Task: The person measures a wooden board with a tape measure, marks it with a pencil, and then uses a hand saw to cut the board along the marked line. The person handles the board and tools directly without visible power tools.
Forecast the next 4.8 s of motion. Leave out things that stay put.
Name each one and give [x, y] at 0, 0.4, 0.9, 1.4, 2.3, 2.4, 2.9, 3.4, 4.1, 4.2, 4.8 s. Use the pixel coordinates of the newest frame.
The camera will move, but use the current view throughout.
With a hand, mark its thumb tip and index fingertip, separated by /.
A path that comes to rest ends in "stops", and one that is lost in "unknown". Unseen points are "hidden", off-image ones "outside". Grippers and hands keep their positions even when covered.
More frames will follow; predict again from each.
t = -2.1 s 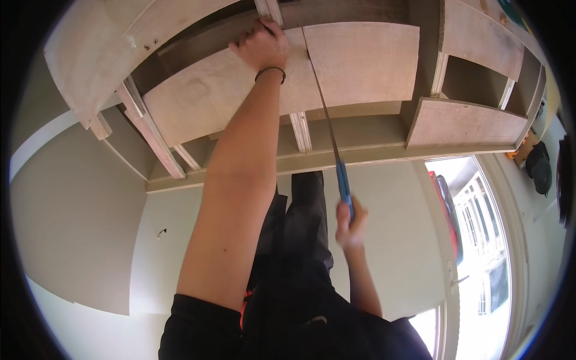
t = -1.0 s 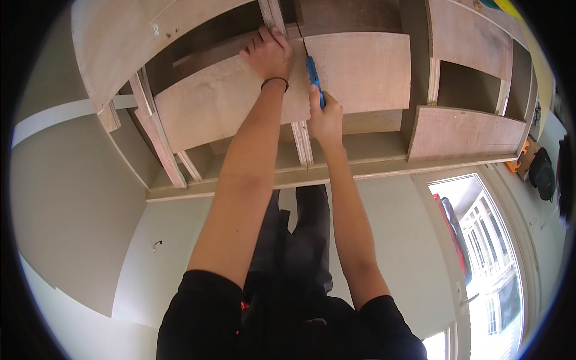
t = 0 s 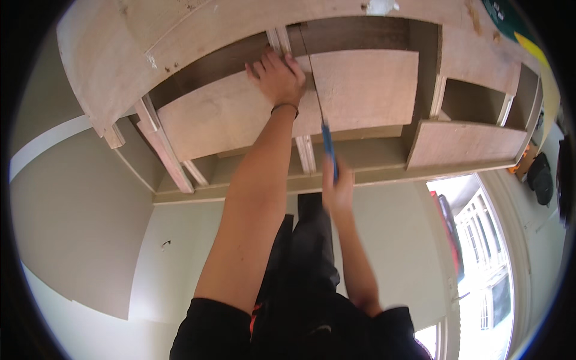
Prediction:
hand saw with blue handle: [324, 121] [313, 66] [316, 80] [323, 109] [337, 189] [341, 182] [327, 131] [317, 140] [326, 199] [324, 200] [320, 116]
left hand: [288, 55]/[271, 47] [289, 56]/[270, 47] [289, 54]/[271, 44] [288, 54]/[270, 45] [290, 56]/[270, 46] [290, 57]/[270, 46] [291, 52]/[275, 44] [276, 54]/[274, 62] stops
right hand: [324, 165]/[325, 169] [318, 108]/[319, 125] [322, 130]/[323, 141] [326, 147]/[325, 154] [334, 221]/[335, 227] [338, 218]/[339, 228] [327, 172]/[325, 188] [318, 177]/[319, 191] [322, 244]/[328, 252] [319, 244]/[324, 251] [329, 152]/[327, 169]

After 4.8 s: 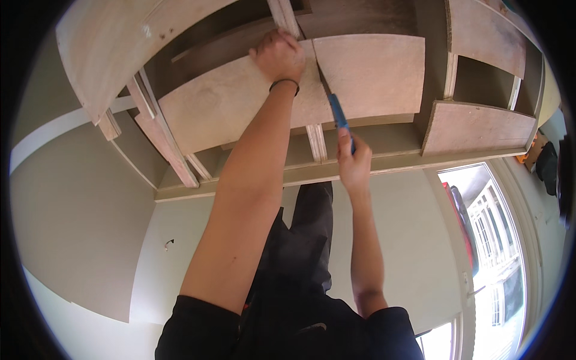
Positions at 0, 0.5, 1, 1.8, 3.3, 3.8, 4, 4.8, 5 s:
hand saw with blue handle: [330, 94] [337, 94] [336, 121] [339, 135] [332, 110] [326, 80] [349, 191] [325, 75] [349, 194]
left hand: [281, 31]/[282, 41] [297, 33]/[282, 35] [294, 41]/[281, 38] stops
right hand: [342, 132]/[341, 153] [346, 129]/[344, 150] [336, 156]/[340, 167] [337, 180]/[340, 183] [331, 161]/[336, 159] [330, 131]/[332, 138] [344, 222]/[346, 225] [329, 124]/[331, 135] [343, 221]/[343, 223]

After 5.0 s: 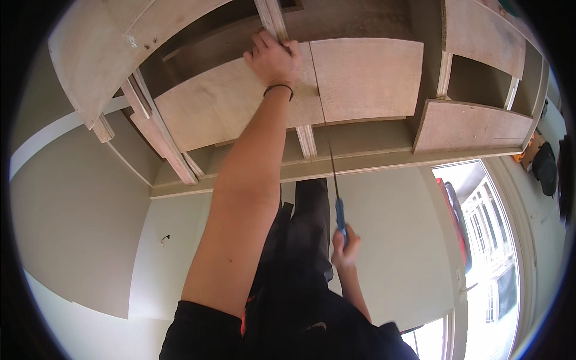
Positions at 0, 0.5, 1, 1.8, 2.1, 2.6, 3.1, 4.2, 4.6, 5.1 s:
hand saw with blue handle: [337, 192] [337, 190] [333, 167] [317, 84] [336, 185] [333, 185] [333, 187] [338, 195] [331, 165] [325, 147]
right hand: [332, 219]/[332, 220] [333, 219]/[333, 219] [333, 199]/[332, 204] [319, 128]/[322, 142] [331, 222]/[332, 222] [329, 215]/[331, 217] [330, 216]/[333, 215] [333, 223]/[334, 229] [329, 200]/[331, 199] [324, 185]/[327, 184]

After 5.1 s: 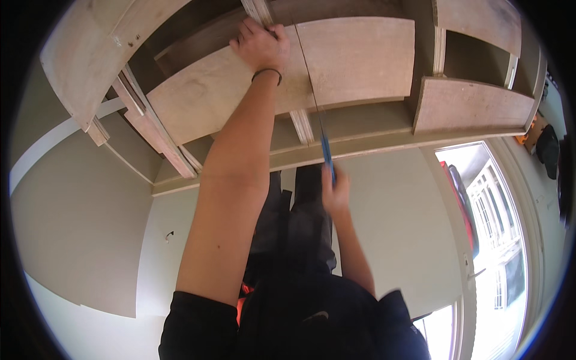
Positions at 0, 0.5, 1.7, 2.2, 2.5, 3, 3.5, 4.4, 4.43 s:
hand saw with blue handle: [322, 131] [319, 107] [336, 156] [340, 186] [317, 91] [320, 100] [323, 115] [336, 179] [336, 172]
long plywood board with a cut line: [281, 70] [283, 70] [277, 56] [279, 64] [279, 62] [281, 63] stops
left hand: [271, 28]/[258, 26] [272, 26]/[259, 26] [281, 31]/[250, 17] [284, 34]/[263, 16] [285, 35]/[268, 13] [284, 34]/[268, 13] [284, 35]/[269, 14] stops
right hand: [323, 170]/[326, 170] [322, 147]/[325, 152] [339, 202]/[344, 214] [341, 230]/[344, 238] [319, 127]/[324, 141] [322, 135]/[325, 139] [325, 148]/[330, 150] [330, 209]/[334, 211] [332, 214]/[337, 216]

